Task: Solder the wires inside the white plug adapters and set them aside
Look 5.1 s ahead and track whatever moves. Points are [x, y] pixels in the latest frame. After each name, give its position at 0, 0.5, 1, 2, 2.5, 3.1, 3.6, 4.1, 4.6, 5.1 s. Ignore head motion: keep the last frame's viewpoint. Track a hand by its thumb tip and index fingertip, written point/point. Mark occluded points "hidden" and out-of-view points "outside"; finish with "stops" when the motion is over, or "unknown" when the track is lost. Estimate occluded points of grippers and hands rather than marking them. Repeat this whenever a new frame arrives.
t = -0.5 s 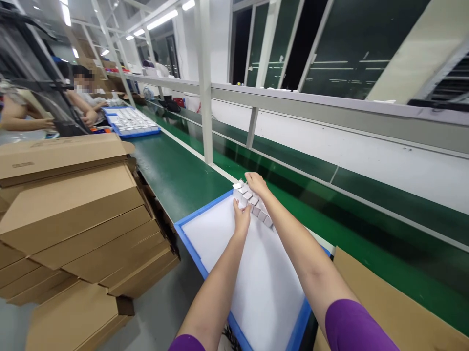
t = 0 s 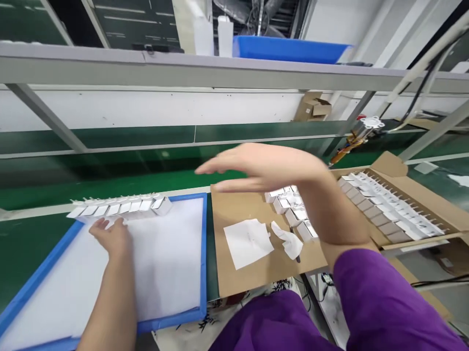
gold and silver dispensing gun: [356, 137] [356, 137] [359, 141] [366, 132] [347, 130] [369, 129] [362, 129] [373, 128] [379, 131] [375, 131]
white plug adapter: hidden [275, 195] [276, 194] [252, 207] [256, 206] [256, 199] [258, 199] [268, 200] stops
left hand: [124, 217]/[105, 213] [234, 206]/[234, 196] [277, 203]/[265, 183] [257, 212]/[246, 196] [261, 217]/[252, 203] [259, 206]/[255, 196] [261, 206]/[257, 196] [274, 206]/[265, 197] stops
right hand: [214, 189]/[194, 180] [335, 166]/[351, 161] [323, 155]/[334, 146] [290, 163]/[298, 155] [294, 159]/[301, 154] [299, 176]/[309, 159] [299, 174]/[311, 159] [298, 184]/[315, 160] stops

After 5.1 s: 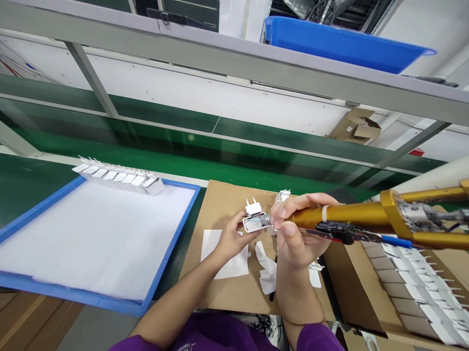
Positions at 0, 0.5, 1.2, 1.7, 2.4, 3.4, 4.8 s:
gold and silver dispensing gun: [394, 214] [383, 215] [370, 200] [372, 197] [376, 195] [373, 195] [355, 197]
white plug adapter: [254, 220] [234, 209] [234, 209] [233, 212] [232, 215] hidden [155, 184]
left hand: [263, 229]/[257, 215] [238, 212]/[233, 202] [237, 214]/[234, 203] unknown
right hand: [280, 220]/[312, 197] [297, 228]/[314, 197] [312, 215]/[316, 185] [299, 209]/[316, 184] stops

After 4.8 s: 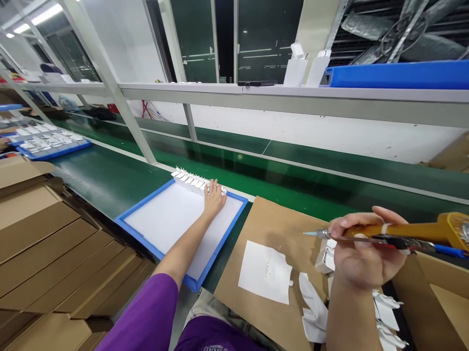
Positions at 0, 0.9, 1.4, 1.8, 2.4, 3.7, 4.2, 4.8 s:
gold and silver dispensing gun: [432, 232] outside outside outside outside outside outside outside
white plug adapter: hidden hidden hidden hidden [280, 234] [290, 233] [292, 234] [304, 242]
left hand: [224, 195]/[222, 186] [254, 201]/[252, 188] [330, 242]/[330, 222] unknown
right hand: [356, 231]/[378, 209] [356, 242]/[379, 216] [352, 253]/[369, 225] [357, 244]/[375, 221] [357, 234]/[378, 215] [342, 228]/[378, 211] [335, 232]/[378, 214] [333, 237]/[376, 216]

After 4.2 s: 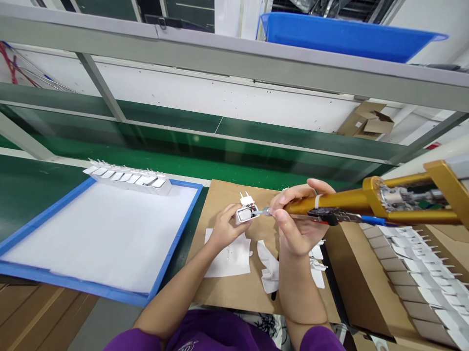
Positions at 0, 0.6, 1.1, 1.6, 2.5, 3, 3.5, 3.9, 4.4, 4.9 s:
gold and silver dispensing gun: [381, 198] [390, 205] [388, 205] [383, 208] [373, 197] [377, 196] [377, 197] [379, 197] [380, 195] [384, 193]
white plug adapter: [246, 212] [257, 220] [256, 217] [233, 209] [230, 206] [228, 208] [237, 215] [243, 215] [246, 217] [253, 224]
left hand: [251, 220]/[248, 209] [265, 225]/[262, 211] [263, 225]/[259, 214] [244, 211]/[239, 203] [242, 213]/[238, 203] [243, 210]/[236, 201] [245, 216]/[240, 211] [246, 214]/[248, 206] [246, 222]/[250, 203] [250, 223]/[253, 215]
right hand: [276, 208]/[310, 183] [275, 213]/[309, 186] [274, 216]/[311, 185] [293, 223]/[313, 190] [288, 212]/[311, 182] stops

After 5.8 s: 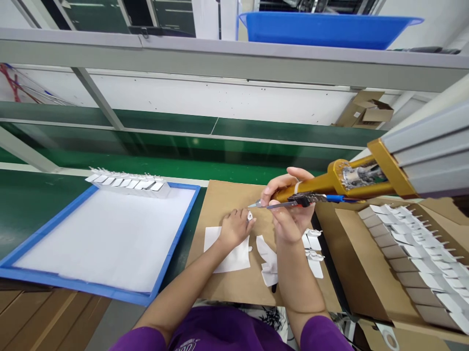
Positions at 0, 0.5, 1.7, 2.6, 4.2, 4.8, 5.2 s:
gold and silver dispensing gun: [352, 177] [334, 183] [350, 176] [344, 183] [354, 176] [349, 173] [347, 174]
white plug adapter: [248, 216] [206, 185] [163, 183] [169, 187] stops
white plug adapter: hidden hidden hidden hidden [250, 210] [241, 204] [241, 204]
left hand: [252, 220]/[247, 212] [213, 192]/[206, 184] [175, 192]/[166, 169] unknown
right hand: [270, 203]/[290, 173] [265, 204]/[288, 173] [270, 202]/[288, 174] [270, 209]/[286, 183] [272, 204]/[290, 174] [268, 194]/[292, 167] [271, 192]/[290, 167]

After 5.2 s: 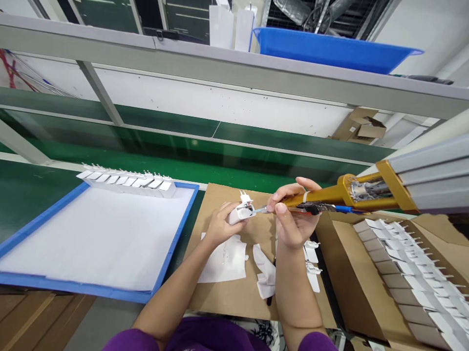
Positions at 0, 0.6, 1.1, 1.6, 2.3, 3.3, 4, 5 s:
gold and silver dispensing gun: [357, 192] [364, 199] [367, 203] [366, 204] [354, 205] [351, 199] [361, 198] [362, 196]
white plug adapter: [241, 211] [249, 214] [252, 217] [252, 217] [233, 207] [231, 210] [235, 212] [236, 217]
left hand: [244, 219]/[247, 206] [252, 223]/[250, 212] [261, 225]/[257, 211] [262, 226]/[258, 212] [240, 210]/[237, 201] [236, 211]/[236, 205] [238, 213]/[237, 211] [241, 220]/[241, 217]
right hand: [277, 203]/[299, 180] [272, 213]/[300, 186] [271, 216]/[299, 189] [271, 216]/[299, 188] [282, 222]/[300, 190] [281, 214]/[299, 185] stops

